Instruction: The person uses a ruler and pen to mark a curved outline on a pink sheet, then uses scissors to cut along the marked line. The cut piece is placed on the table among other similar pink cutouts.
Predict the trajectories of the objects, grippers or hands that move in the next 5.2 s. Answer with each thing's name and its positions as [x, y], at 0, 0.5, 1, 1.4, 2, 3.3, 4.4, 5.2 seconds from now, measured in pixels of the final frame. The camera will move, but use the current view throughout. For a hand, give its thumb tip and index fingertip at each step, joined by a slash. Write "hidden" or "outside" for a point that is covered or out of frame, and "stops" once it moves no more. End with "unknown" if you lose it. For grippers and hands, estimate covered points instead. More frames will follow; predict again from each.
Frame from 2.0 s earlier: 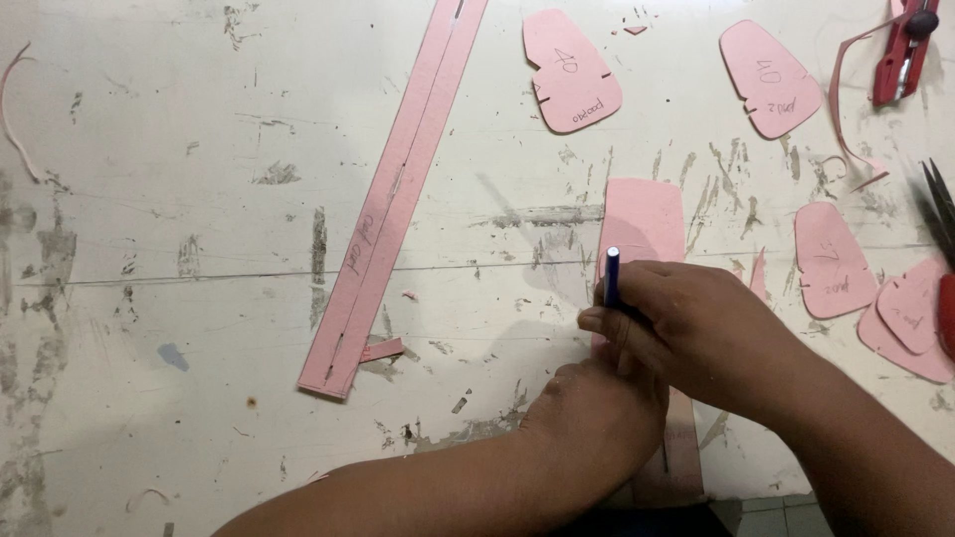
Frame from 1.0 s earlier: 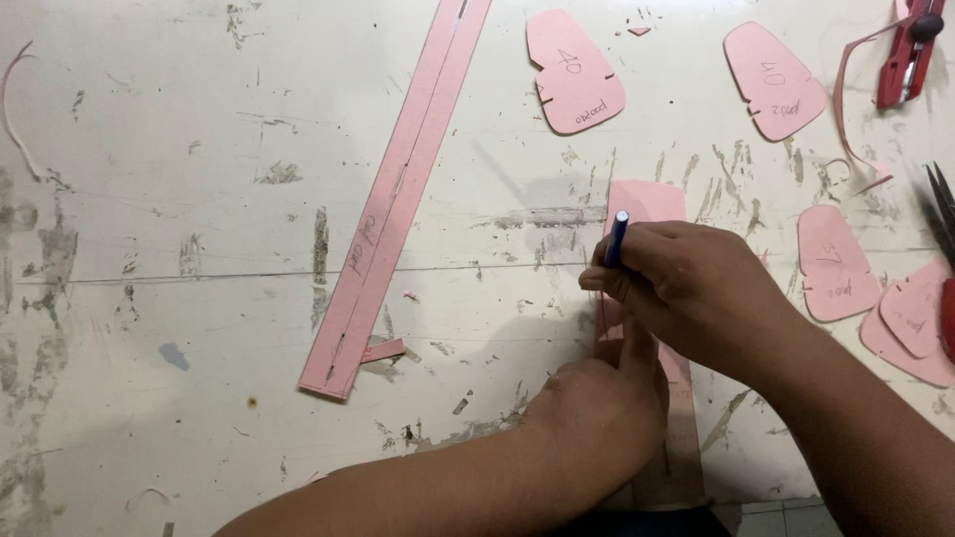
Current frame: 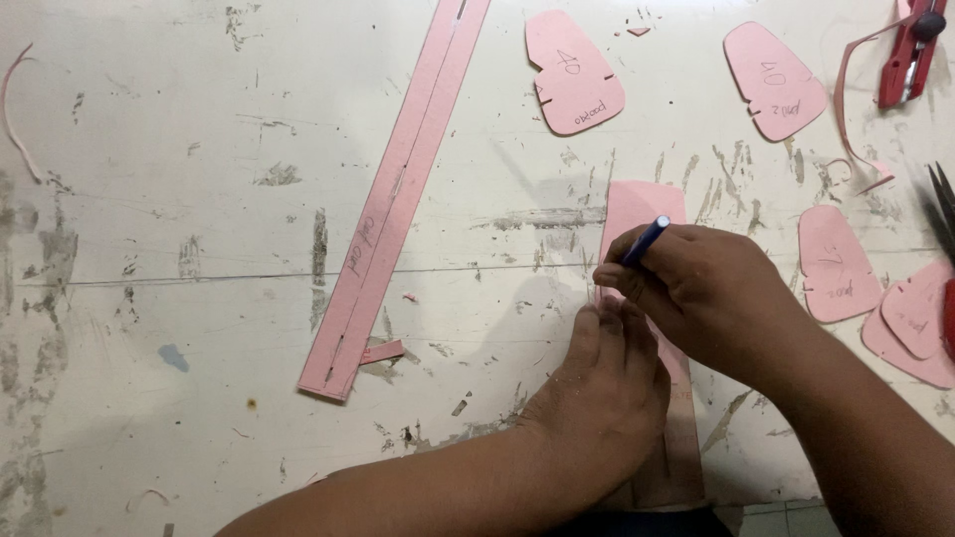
blue pen: [640, 246] [635, 254] [626, 230] [641, 198] [706, 199] [789, 295] [847, 343] [802, 302]
small pink offcut: hidden hidden [686, 341] [686, 341] [686, 341] [686, 341] [860, 418] [866, 445]
left hand: [639, 413]/[636, 344] [633, 419]/[638, 352] [633, 411]/[639, 352] [636, 370]/[638, 349] [636, 355]/[640, 356] [628, 351]/[672, 291] [615, 348]/[657, 309] [615, 347]/[661, 303]
right hand: [609, 280]/[616, 264] [602, 285]/[611, 266] [594, 268]/[610, 256] [609, 238]/[618, 227] [663, 227]/[662, 217] [727, 295]/[723, 289] [808, 339]/[772, 325] [757, 296]/[740, 293]

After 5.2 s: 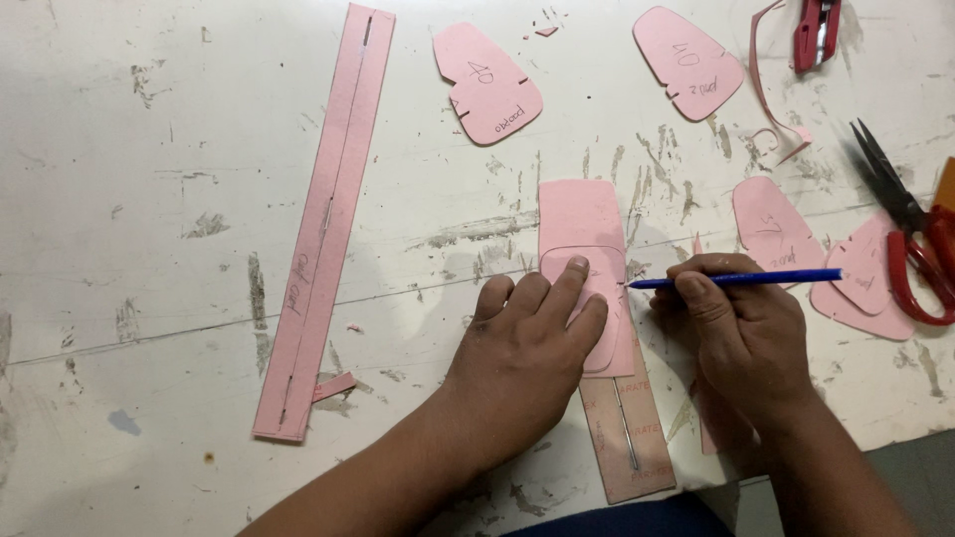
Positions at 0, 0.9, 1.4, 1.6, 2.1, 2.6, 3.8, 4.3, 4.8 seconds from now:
blue pen: [734, 279] [722, 322] [725, 325] [724, 323] [720, 341] [714, 393] [631, 448] [686, 448] [592, 317]
left hand: [555, 349]/[592, 300] [552, 351]/[593, 303] [554, 349]/[589, 303] [555, 351]/[592, 302] [553, 352]/[591, 304] [576, 352]/[594, 307] [551, 335]/[577, 330] [563, 348]/[576, 338] [586, 423]/[573, 363]
right hand: [690, 279]/[677, 276] [666, 316]/[660, 307] [671, 318]/[663, 310] [670, 318]/[662, 309] [666, 332]/[663, 321] [657, 383]/[659, 364] [578, 420]/[592, 400] [603, 393]/[624, 379] [552, 346]/[567, 334]

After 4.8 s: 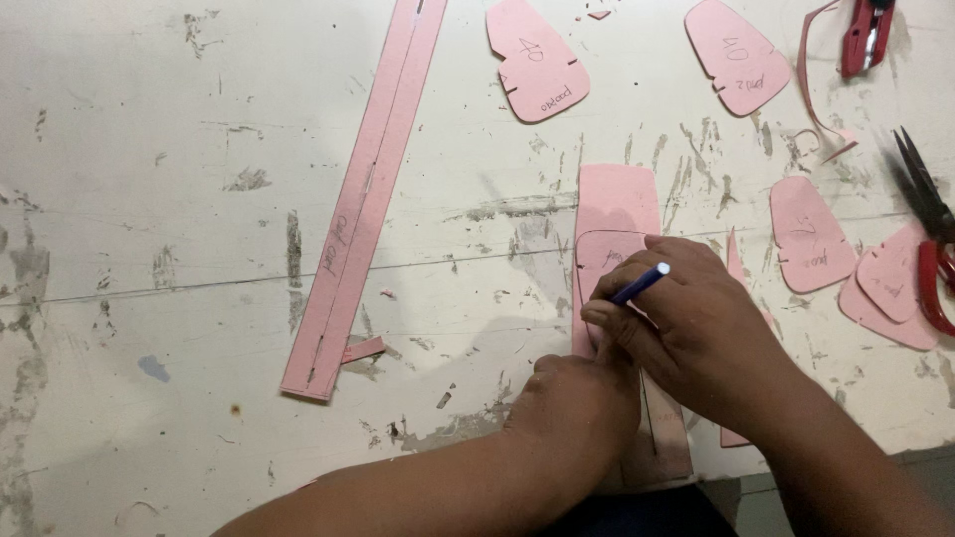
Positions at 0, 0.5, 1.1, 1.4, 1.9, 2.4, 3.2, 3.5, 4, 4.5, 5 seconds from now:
blue pen: [634, 289] [684, 250] [710, 295] [837, 291] [671, 378] [680, 428] [632, 386] [634, 354] [647, 303] stops
rectangular pink sheet: [618, 261] [618, 261] [618, 261] [618, 261] [608, 296] [542, 278] [594, 317] [602, 306] [601, 304] stops
notched pink template: [609, 276] [609, 276] [635, 332] [744, 274] [753, 265] stops
tan slotted ruler: [652, 418] [652, 418] [652, 418] [652, 418] [643, 443] [641, 383] [575, 372] [573, 364] [569, 354] stops
left hand: [608, 402]/[598, 343] [604, 384]/[600, 313] [573, 288]/[579, 242] [574, 292]/[578, 245] [596, 315]/[551, 218] [520, 251]/[536, 228] [565, 293]/[572, 243] [580, 366]/[560, 257] [580, 381]/[552, 267] stops
right hand: [592, 314]/[606, 305] [649, 246]/[644, 232] [677, 313]/[690, 306] [788, 310]/[787, 287] [631, 422]/[665, 332] [664, 441]/[691, 403] [604, 386]/[608, 363] [629, 364]/[626, 324] [647, 312]/[641, 275] stops

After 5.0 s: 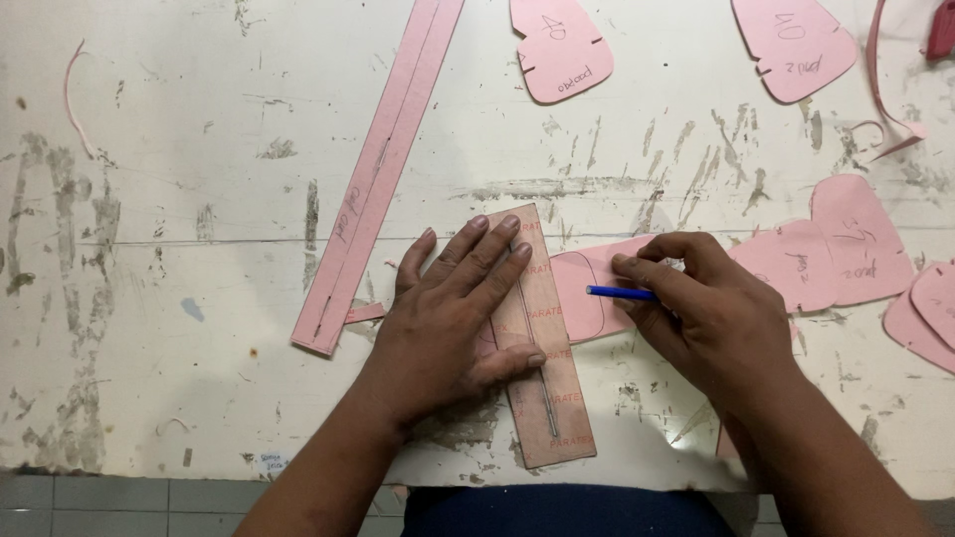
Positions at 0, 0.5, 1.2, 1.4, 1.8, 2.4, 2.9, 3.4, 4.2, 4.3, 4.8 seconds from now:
blue pen: [624, 294] [625, 293] [626, 292] [626, 292] [627, 292] [712, 304] [642, 298] [643, 299] [680, 344] [673, 366] [666, 375]
left hand: [545, 366]/[522, 250] [544, 362]/[519, 247] [543, 364]/[519, 250] [544, 364]/[520, 250] [546, 365]/[521, 249] [543, 367]/[521, 252] [541, 371]/[535, 279] stops
right hand: [624, 304]/[620, 265] [623, 302]/[620, 262] [624, 303]/[621, 263] [623, 302]/[621, 264] [627, 303]/[621, 262] [661, 308]/[635, 280] [592, 294]/[579, 275] [593, 296]/[579, 284] [610, 341]/[601, 325] [602, 360]/[596, 341] [600, 366]/[595, 350]

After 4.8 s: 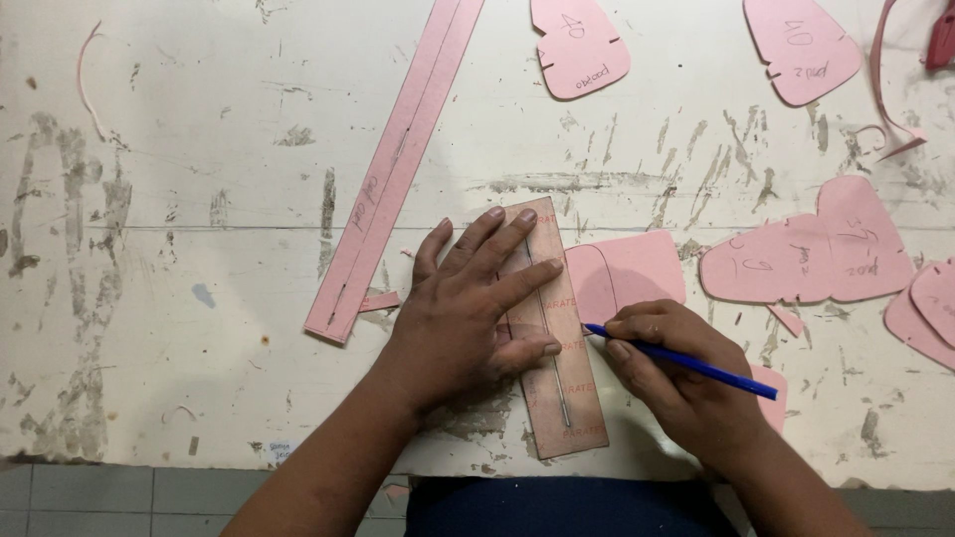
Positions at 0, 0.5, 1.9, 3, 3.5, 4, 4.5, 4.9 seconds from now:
blue pen: [680, 359] [680, 361] [692, 347] [691, 343] [690, 343] [684, 357] [676, 360] [677, 363]
right hand: [615, 351]/[610, 336] [614, 353]/[609, 338] [634, 335]/[620, 307] [631, 332]/[618, 304] [635, 331]/[621, 306] [623, 351]/[611, 333] [615, 349]/[609, 331] [613, 350]/[608, 335]

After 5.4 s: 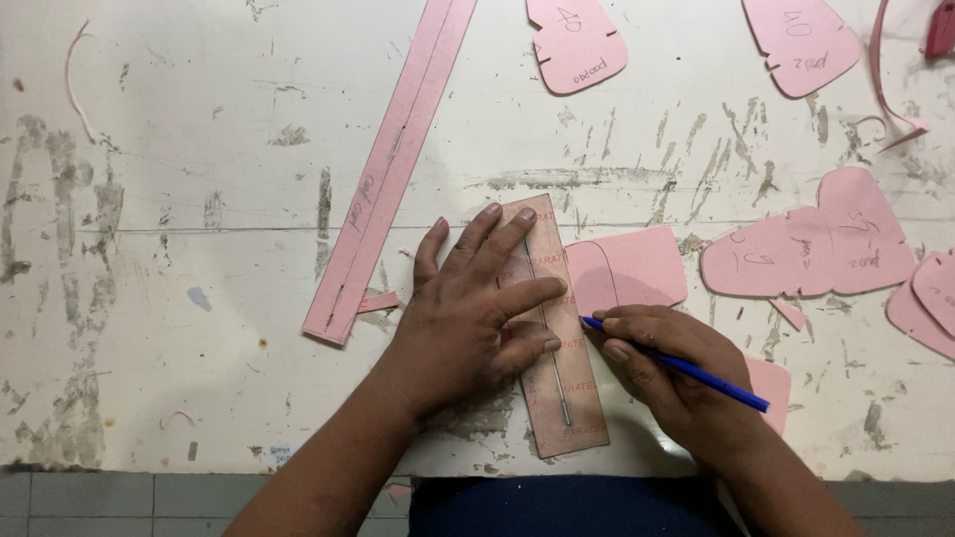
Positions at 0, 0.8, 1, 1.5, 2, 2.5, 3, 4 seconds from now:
blue pen: [675, 362] [662, 275] [657, 279] [653, 284] [660, 285] [649, 290] [550, 439] [881, 282]
rectangular pink sheet: [592, 285] [592, 285] [592, 285] [592, 285] [592, 285] [592, 285] [592, 285] [553, 226]
tan slotted ruler: [549, 327] [546, 326] [546, 325] [546, 326] [546, 324] [546, 330] [542, 330] [791, 265]
left hand: [556, 354]/[558, 295] [554, 352]/[553, 271] [553, 348]/[553, 270] [554, 349]/[552, 271] [555, 350]/[552, 273] [554, 352]/[552, 274] [496, 291]/[481, 232] [520, 284]/[522, 260]
right hand: [614, 349]/[611, 328] [599, 271]/[588, 252] [595, 272]/[586, 256] [593, 277]/[587, 260] [599, 285]/[592, 269] [585, 278]/[587, 258] [549, 458]/[549, 382] [858, 309]/[919, 254]

